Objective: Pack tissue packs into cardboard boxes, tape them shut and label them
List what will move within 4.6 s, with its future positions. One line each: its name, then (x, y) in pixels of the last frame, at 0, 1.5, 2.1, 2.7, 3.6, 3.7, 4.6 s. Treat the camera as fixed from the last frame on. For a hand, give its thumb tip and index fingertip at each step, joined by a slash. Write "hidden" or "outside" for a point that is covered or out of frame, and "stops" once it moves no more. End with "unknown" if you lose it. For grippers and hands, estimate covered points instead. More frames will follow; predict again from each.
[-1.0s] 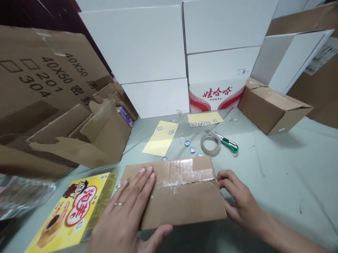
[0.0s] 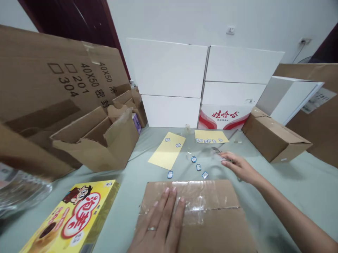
clear tape roll: (228, 160) (213, 186) (213, 186) (217, 195) (235, 221) (235, 223) (222, 226)
right hand: (221, 162)/(219, 164) (228, 200)/(212, 168) (221, 196)/(212, 174) (224, 186)/(218, 179) (249, 228)/(224, 208) (242, 231)/(217, 213) (233, 225)/(215, 208)

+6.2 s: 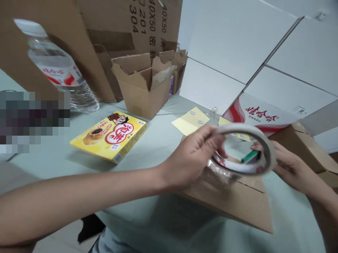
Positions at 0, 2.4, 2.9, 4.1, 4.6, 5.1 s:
brown cardboard box: (230, 193) (182, 194) (189, 217) hidden outside outside
clear tape roll: (243, 150) (195, 140) stops
green utility knife: (250, 156) (238, 158) stops
left hand: (228, 136)/(229, 146) (139, 170)/(172, 126) (127, 209)/(198, 148) unknown
right hand: (258, 158)/(249, 147) (259, 171)/(251, 179) (212, 244)/(260, 192) unknown

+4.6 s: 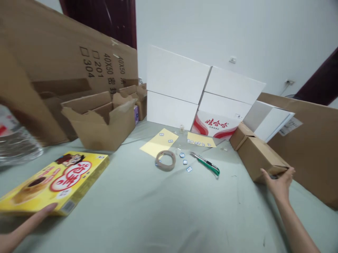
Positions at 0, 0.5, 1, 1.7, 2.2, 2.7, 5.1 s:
brown cardboard box: (262, 160) (258, 152) stops
yellow snack box: (65, 189) (72, 178) (151, 197) (201, 167) (242, 155) (195, 170) (174, 179)
brown cardboard box with notched flaps: (100, 123) (100, 123) (100, 123) (106, 120) (170, 191) (174, 201) (170, 186)

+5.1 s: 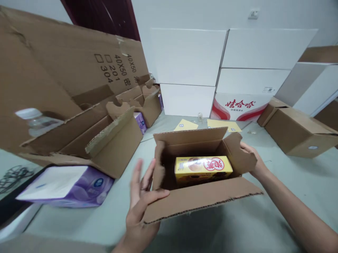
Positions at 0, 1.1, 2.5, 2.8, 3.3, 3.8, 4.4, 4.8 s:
clear tape roll: (183, 150) (183, 150) (210, 125) (217, 142) (215, 162) (209, 163) (225, 157) (222, 144)
brown cardboard box with notched flaps: (201, 176) (213, 177) (220, 177) (228, 180) (213, 191) stops
left hand: (162, 196)/(168, 193) (171, 174)/(178, 165) (182, 175)/(199, 178) (189, 170)/(198, 153) (199, 154)/(208, 140) (200, 144)/(204, 148) (206, 147)/(205, 164) (209, 154)/(202, 179)
right hand: (234, 145)/(227, 144) (241, 171)/(233, 166) (231, 133)/(225, 140) (235, 149)/(217, 144) (232, 179)/(209, 149) (225, 184)/(212, 183) (251, 141)/(241, 158) (238, 150)/(219, 139)

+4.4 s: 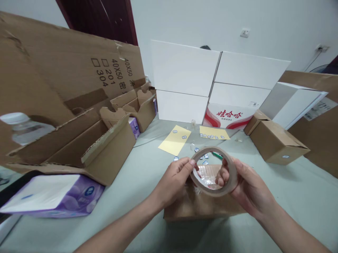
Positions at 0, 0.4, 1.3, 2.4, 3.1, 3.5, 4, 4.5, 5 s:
clear tape roll: (213, 171) (211, 161) (196, 170) (190, 170) (182, 175) (197, 171) (200, 165) (198, 162) (194, 159)
brown cardboard box with notched flaps: (203, 197) (203, 197) (203, 197) (203, 197) (203, 197) (203, 197) (197, 186) (199, 187) (200, 186)
left hand: (198, 160)/(196, 174) (200, 166)/(194, 188) (189, 155)/(193, 161) (196, 149)/(195, 157) (191, 158)/(192, 163) (193, 156)/(194, 163) (200, 158)/(197, 160) (197, 158)/(191, 165) (189, 155)/(188, 157)
right hand: (233, 158)/(225, 171) (222, 167)/(209, 154) (213, 176)/(213, 161) (236, 181)/(237, 158) (228, 183)/(223, 185) (223, 187)/(217, 191) (221, 191)/(211, 190) (204, 232)/(202, 182) (199, 230)/(199, 179)

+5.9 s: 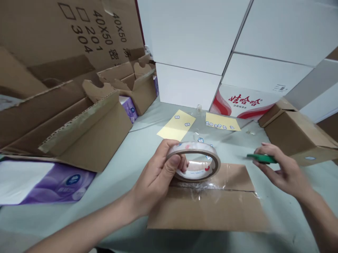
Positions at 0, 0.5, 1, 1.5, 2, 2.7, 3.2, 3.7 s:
clear tape roll: (194, 161) (192, 163) (185, 152) (141, 159) (146, 160) stops
green utility knife: (261, 158) (229, 167) (238, 162) (228, 143) (233, 151) (233, 151) (233, 151) hidden
brown cardboard box with notched flaps: (206, 198) (206, 198) (206, 198) (206, 198) (206, 198) (176, 194) (216, 183) (231, 239)
small blue and white label: hidden hidden hidden (211, 147) (211, 148) (246, 197) (218, 236) (230, 208)
left hand: (177, 155)/(185, 154) (178, 152)/(183, 152) (160, 140)/(171, 145) (144, 146)/(137, 155) (152, 216)/(160, 147) (174, 234)/(146, 178) (202, 235)/(188, 180) outside/(187, 174)
right hand: (258, 160)/(257, 155) (242, 157)/(230, 155) (246, 153)/(235, 149) (227, 148)/(229, 146) (209, 148)/(210, 145) (260, 199)/(254, 203) outside (256, 243)/(246, 241)

